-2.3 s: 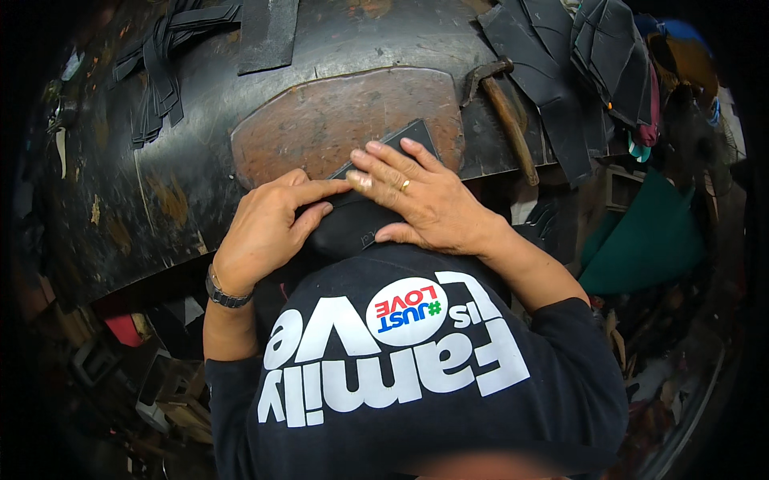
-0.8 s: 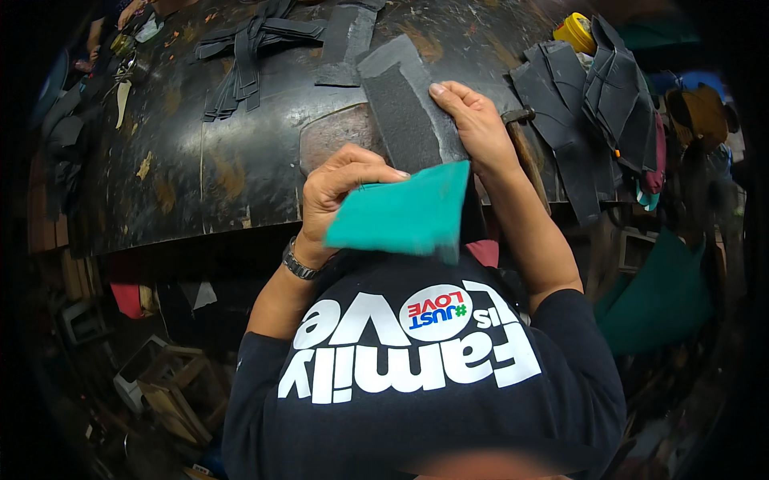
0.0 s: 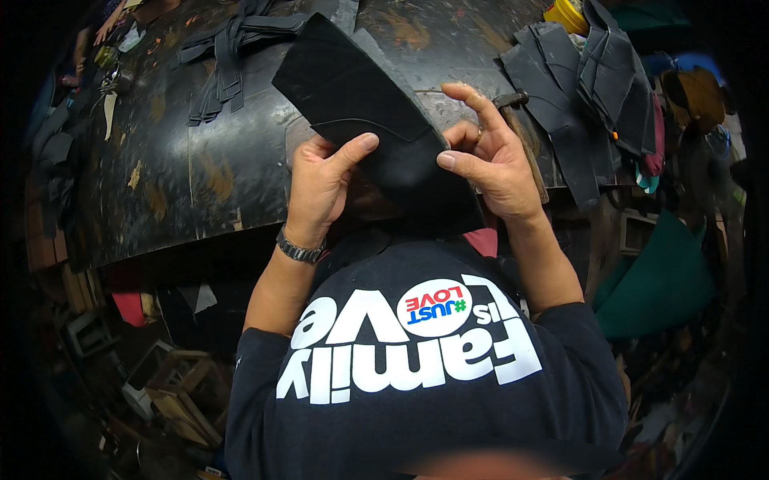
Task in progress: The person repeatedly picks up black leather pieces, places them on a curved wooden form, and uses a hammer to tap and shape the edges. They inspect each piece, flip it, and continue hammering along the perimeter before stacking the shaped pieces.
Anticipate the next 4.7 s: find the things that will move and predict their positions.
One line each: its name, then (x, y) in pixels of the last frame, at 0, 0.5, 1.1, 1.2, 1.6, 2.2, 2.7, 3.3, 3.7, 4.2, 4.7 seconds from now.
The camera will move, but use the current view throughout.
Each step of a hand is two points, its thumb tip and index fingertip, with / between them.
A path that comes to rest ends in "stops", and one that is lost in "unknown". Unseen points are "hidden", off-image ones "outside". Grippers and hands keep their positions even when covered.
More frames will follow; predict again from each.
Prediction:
black leather piece with green lining: (390, 144) (389, 144) (379, 149) (375, 150) (366, 153) (346, 174) (340, 197) (384, 154) (397, 151) (377, 153) (366, 174)
hammer with wooden handle: (520, 134) (520, 134) (520, 134) (520, 134) (520, 134) (520, 134) (520, 134) (520, 134) (520, 134) (558, 109) (472, 186)
left hand: (367, 141)/(367, 121) (375, 149)/(372, 128) (316, 94)/(315, 76) (318, 94)/(317, 77) (326, 100)/(318, 81) (275, 94)/(276, 83) (299, 112)/(308, 110) (314, 215)/(318, 183) (380, 150)/(361, 119) (353, 144)/(346, 120) (337, 158)/(331, 135)
right hand: (442, 158)/(443, 90) (428, 142)/(429, 74) (423, 150)/(418, 75) (418, 142)/(415, 65) (389, 127)/(378, 46) (372, 148)/(352, 63) (367, 176)/(349, 95) (398, 180)/(368, 144) (428, 194)/(424, 152) (560, 137)/(569, 100) (457, 210)/(444, 176)

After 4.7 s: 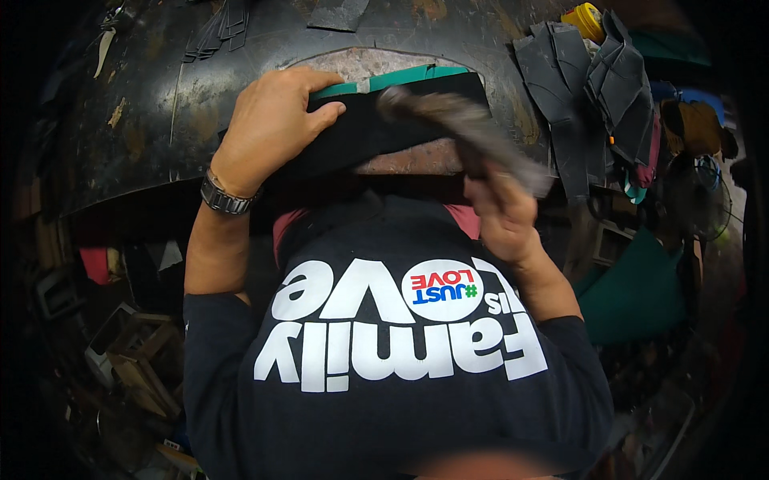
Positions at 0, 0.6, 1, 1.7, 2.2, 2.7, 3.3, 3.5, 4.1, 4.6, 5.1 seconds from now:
black leather piece with green lining: (367, 122) (376, 121) (376, 117) (463, 104) (457, 97) (461, 95) (458, 107) (434, 109) (377, 142) (361, 137) (366, 63)
hammer with wooden handle: (478, 150) (510, 118) (525, 140) (536, 141) (411, 133) (449, 108) (561, 106) (570, 123) (487, 105) (494, 60) (494, 60)
left hand: (335, 106)/(332, 82) (340, 107)/(339, 82) (340, 106)/(338, 82) (439, 85)/(439, 59) (361, 53)/(368, 32) (377, 132)/(380, 85) (423, 120)/(418, 72) (412, 129)/(406, 79) (351, 166)/(355, 137) (323, 150)/(332, 126) (220, 66)/(290, 34)
right hand: (455, 176)/(448, 136) (508, 135)/(513, 101) (521, 162)/(527, 133) (508, 165)/(520, 127) (421, 158)/(411, 115) (452, 139)/(455, 99) (541, 138)/(557, 99) (535, 154)/(551, 115) (481, 125)/(484, 94) (452, 101)/(459, 58) (449, 118)/(454, 77)

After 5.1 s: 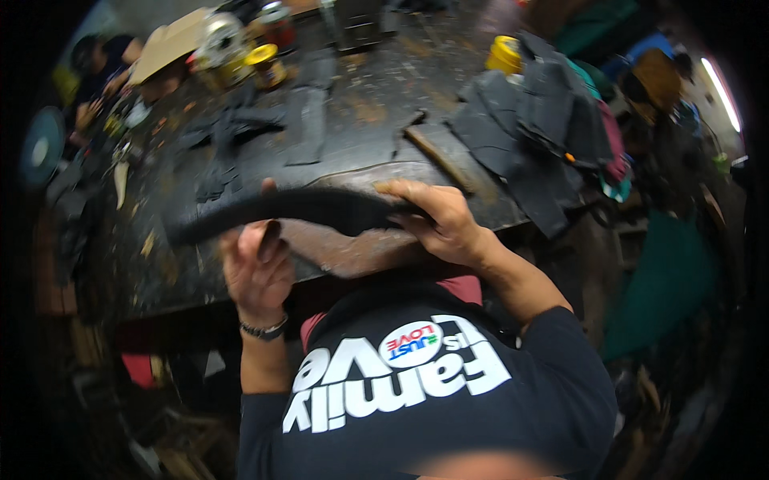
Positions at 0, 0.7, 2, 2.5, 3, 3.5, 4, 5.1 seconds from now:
black leather piece with green lining: (315, 206) (553, 92) hidden hidden hidden hidden hidden hidden
stack of black, green-lined leather pieces: (559, 102) (546, 103) (551, 84) (548, 84) (550, 88) (549, 86) (559, 78) (393, 151)
left hand: (226, 221)/(266, 189) (356, 255)/(358, 241) (368, 258)/(370, 245) (365, 254)/(368, 242) (366, 256)/(368, 242) (368, 258)/(371, 244) (367, 255)/(369, 241) (370, 128)/(388, 127)
right hand: (398, 217)/(385, 188) (559, 81)/(587, 76) (536, 84)/(585, 69) (535, 85)/(582, 72) (526, 90)/(578, 69) (516, 100)/(564, 62) (543, 82)/(590, 71) (412, 178)/(425, 122)

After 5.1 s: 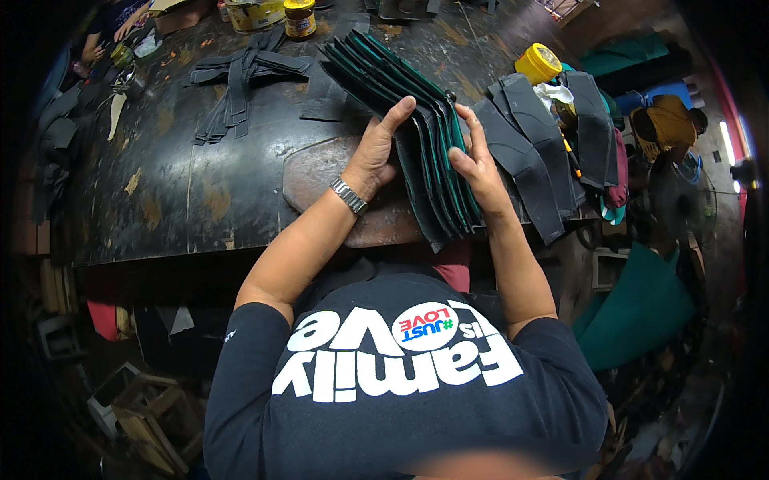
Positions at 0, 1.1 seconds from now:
stack of black, green-lined leather pieces: (421, 126) (402, 129)
left hand: (405, 97)/(420, 102) (372, 87)/(419, 100)
right hand: (440, 156)/(457, 105) (394, 193)/(434, 116)

